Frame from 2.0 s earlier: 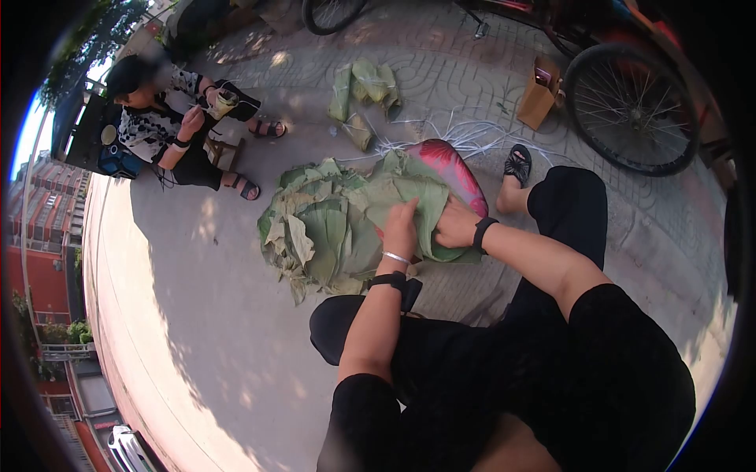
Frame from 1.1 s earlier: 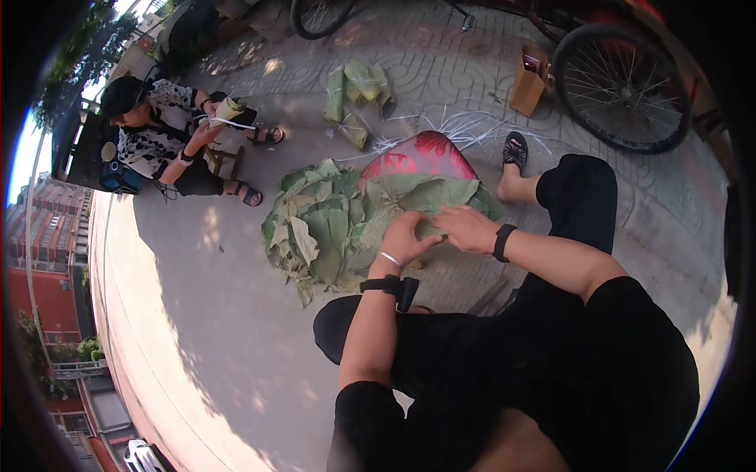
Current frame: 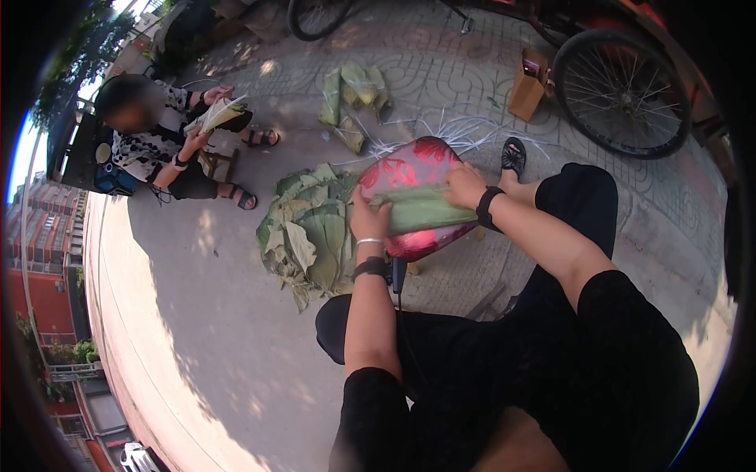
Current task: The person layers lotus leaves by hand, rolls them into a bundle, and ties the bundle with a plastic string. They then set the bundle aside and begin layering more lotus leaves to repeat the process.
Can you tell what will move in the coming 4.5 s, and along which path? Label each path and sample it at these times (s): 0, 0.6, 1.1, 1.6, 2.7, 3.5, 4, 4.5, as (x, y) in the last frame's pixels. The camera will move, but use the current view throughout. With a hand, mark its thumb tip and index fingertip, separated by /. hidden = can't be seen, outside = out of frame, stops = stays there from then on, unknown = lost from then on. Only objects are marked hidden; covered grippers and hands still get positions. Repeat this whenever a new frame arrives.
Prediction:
rolled lotus leaf bundle: (419, 209) (417, 210) (419, 236) (368, 227) (367, 188) (373, 176) (385, 172) (391, 196)
white plastic string: hidden hidden hidden hidden (437, 109) (407, 107) (415, 136) (417, 171)
left hand: (388, 204)/(359, 187) (375, 222)/(335, 208) (339, 223)/(330, 219) (377, 236)/(370, 221) (382, 204)/(372, 196) (386, 188)/(378, 181) (403, 205)/(393, 186) (403, 210)/(397, 204)
right hand: (447, 192)/(446, 178) (446, 209)/(436, 209) (442, 233)/(431, 233) outside (442, 107)/(437, 105) (424, 103)/(420, 100) (405, 181)/(389, 170) (412, 166)/(400, 166)

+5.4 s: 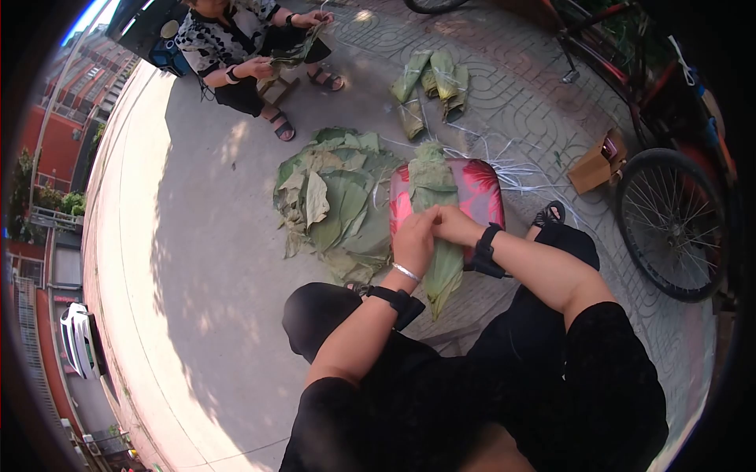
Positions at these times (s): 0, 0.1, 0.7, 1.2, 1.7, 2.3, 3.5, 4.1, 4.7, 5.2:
white plastic string: (416, 212) (407, 220) (425, 227) (422, 227) (421, 226) (416, 224) (413, 213) (420, 215) (423, 220) (424, 226)
left hand: (429, 226)/(436, 203) (427, 224)/(431, 196) (415, 217)/(417, 197) (419, 220)/(419, 205) (408, 219)/(413, 210) (381, 219)/(391, 214) (428, 224)/(417, 199) (423, 219)/(412, 202) (426, 220)/(414, 199) (406, 221)/(397, 205)
right hand: (424, 225)/(417, 220) (424, 225)/(418, 221) (432, 218)/(424, 213) (431, 224)/(429, 221) (438, 227)/(432, 223) (440, 229)/(435, 225) (425, 213)/(427, 212) (433, 219)/(432, 209) (431, 226)/(437, 225) (453, 228)/(454, 224)

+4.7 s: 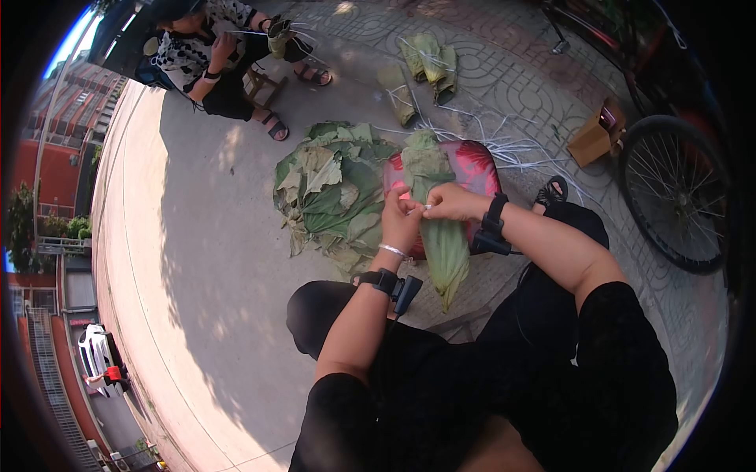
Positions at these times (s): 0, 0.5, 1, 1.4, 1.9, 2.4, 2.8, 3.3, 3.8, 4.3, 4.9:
rolled lotus leaf bundle: (437, 215) (435, 213) (442, 207) (453, 210) (423, 226) (424, 88) (393, 74) stops
white plastic string: (424, 206) (426, 212) (444, 204) (450, 218) (419, 229) (416, 78) (398, 70) stops
dark green lotus leaf: hidden hidden hidden hidden hidden hidden hidden (325, 182) (325, 182) (323, 188) (354, 166)
left hand: (421, 208)/(407, 188) (402, 211)/(391, 196) (432, 207)/(418, 203) (400, 209)/(410, 201) (341, 227)/(346, 222) (335, 222)/(317, 212) (328, 225)/(310, 209) (275, 221)/(258, 203) (267, 217)/(254, 202) (268, 209)/(260, 196) (276, 202)/(271, 190)
right hand: (426, 214)/(433, 213) (449, 215)/(449, 211) (448, 213)/(454, 195) (446, 274)/(441, 246) (421, 321)/(418, 304) (377, 137)/(377, 138) (349, 173)/(354, 169) (314, 230)/(311, 219) (309, 210)/(307, 205) (311, 156)/(313, 158) (343, 146)/(348, 140)

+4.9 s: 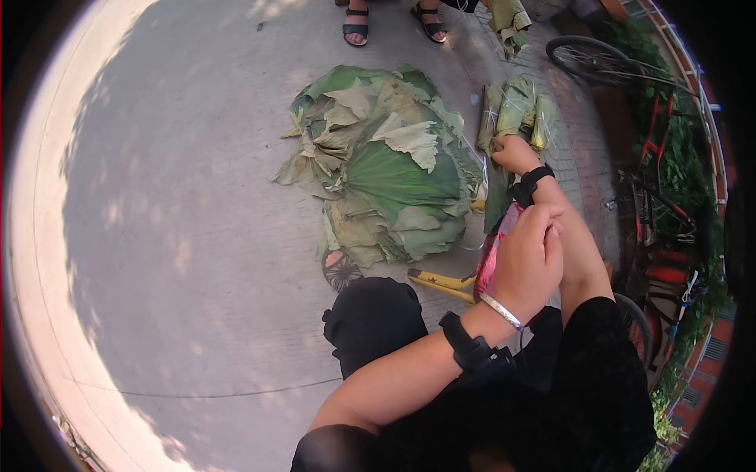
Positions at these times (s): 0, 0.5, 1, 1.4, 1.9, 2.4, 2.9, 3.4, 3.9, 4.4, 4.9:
dark green lotus leaf: (494, 183) (502, 165) (434, 170) (409, 172) (414, 173) (415, 164) (520, 140) (650, 210) (541, 260) (529, 255) (525, 242)
left hand: (552, 228)/(558, 209) (554, 229)/(560, 213) (547, 213)/(550, 194) (520, 194)/(522, 178) (529, 207)/(532, 188) (538, 211)/(541, 196) (536, 205)/(540, 190) (531, 204)/(533, 195) (514, 277)/(522, 259) (501, 292)/(515, 270) (509, 282)/(508, 263)
right hand: (496, 153)/(499, 150) (522, 138)/(523, 143) (398, 158)/(406, 157) (347, 180)/(369, 156) (359, 177)/(362, 156) (390, 155)/(389, 158) (563, 131)/(552, 123) (628, 241)/(625, 225) (529, 321)/(520, 313) (545, 288)/(538, 272) (363, 182)/(382, 153)

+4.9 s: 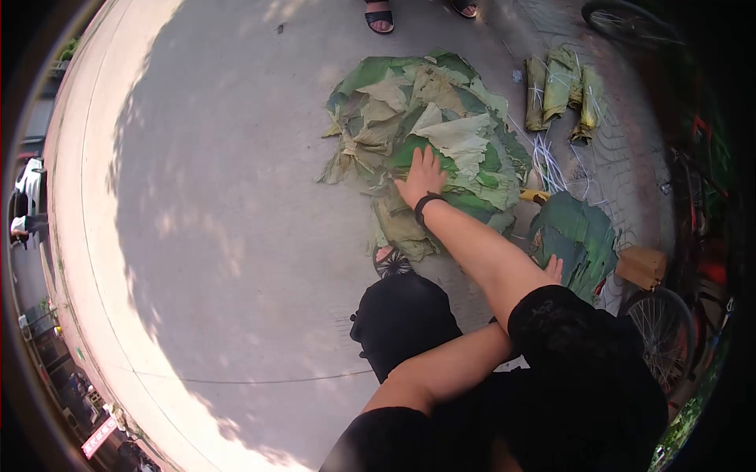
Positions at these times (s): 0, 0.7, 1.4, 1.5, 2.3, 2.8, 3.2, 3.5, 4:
dark green lotus leaf: (574, 240) (593, 240) (576, 260) (576, 259) (622, 275) (626, 269) (623, 257) (619, 249) (623, 253)
bright green lotus leaf: (443, 163) (470, 121) (534, 97) (562, 99) (581, 268) (582, 273) (579, 266) (572, 258) (580, 257)
left hand: (554, 284)/(555, 262) (553, 293)/(560, 275) (546, 296)/(557, 277) (546, 294)/(558, 275) (545, 295)/(553, 286) (547, 308)/(564, 288) (548, 314)/(565, 296) stops
right hand: (404, 181)/(421, 149) (485, 109)/(475, 103) (559, 77)/(546, 77) (607, 84)/(592, 83) (576, 319)/(571, 311) (592, 321)/(596, 303) (596, 304)/(608, 289) (600, 291)/(593, 286) (609, 282)/(612, 272)

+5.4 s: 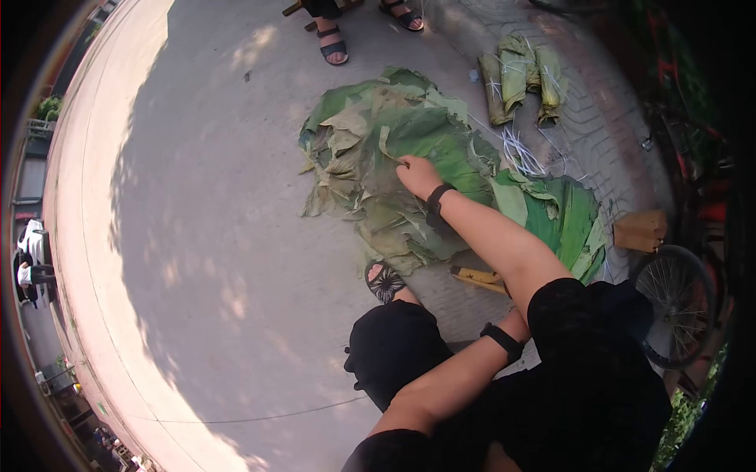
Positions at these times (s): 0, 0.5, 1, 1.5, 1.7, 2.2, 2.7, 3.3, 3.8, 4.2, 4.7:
dark green lotus leaf: (579, 195) (596, 215) (612, 239) (612, 227) (612, 196) (541, 197) (622, 270) (606, 228) hidden hidden hidden
bright green lotus leaf: (550, 218) (570, 259) (570, 255) (580, 236) (570, 221) (541, 197) (580, 244) (570, 254) (563, 255) (541, 242) (577, 257)
large olive-backed lotus leaf: (431, 153) (645, 267) (695, 307) (682, 323) (706, 325) (672, 351) (656, 393) (646, 382) (666, 392) (644, 351) (677, 383)
left hand: (553, 291)/(557, 268) (542, 294)/(552, 276) (545, 309)/(566, 288) (560, 274)/(560, 257) (552, 240)/(546, 241) (558, 209)/(546, 201) (567, 294)/(581, 279) (551, 329)/(574, 293) (545, 289)/(538, 258) (486, 223)/(467, 221) (558, 277)/(584, 246)
right hand: (403, 166)/(402, 161) (621, 142)/(599, 133) (719, 301)/(715, 282) (704, 315)/(702, 300) (708, 313)/(710, 301) (554, 305)/(552, 288) (613, 268)/(599, 254) (600, 290)/(581, 286) (573, 293)/(576, 272) (570, 297)/(568, 276) (568, 295)/(567, 281)

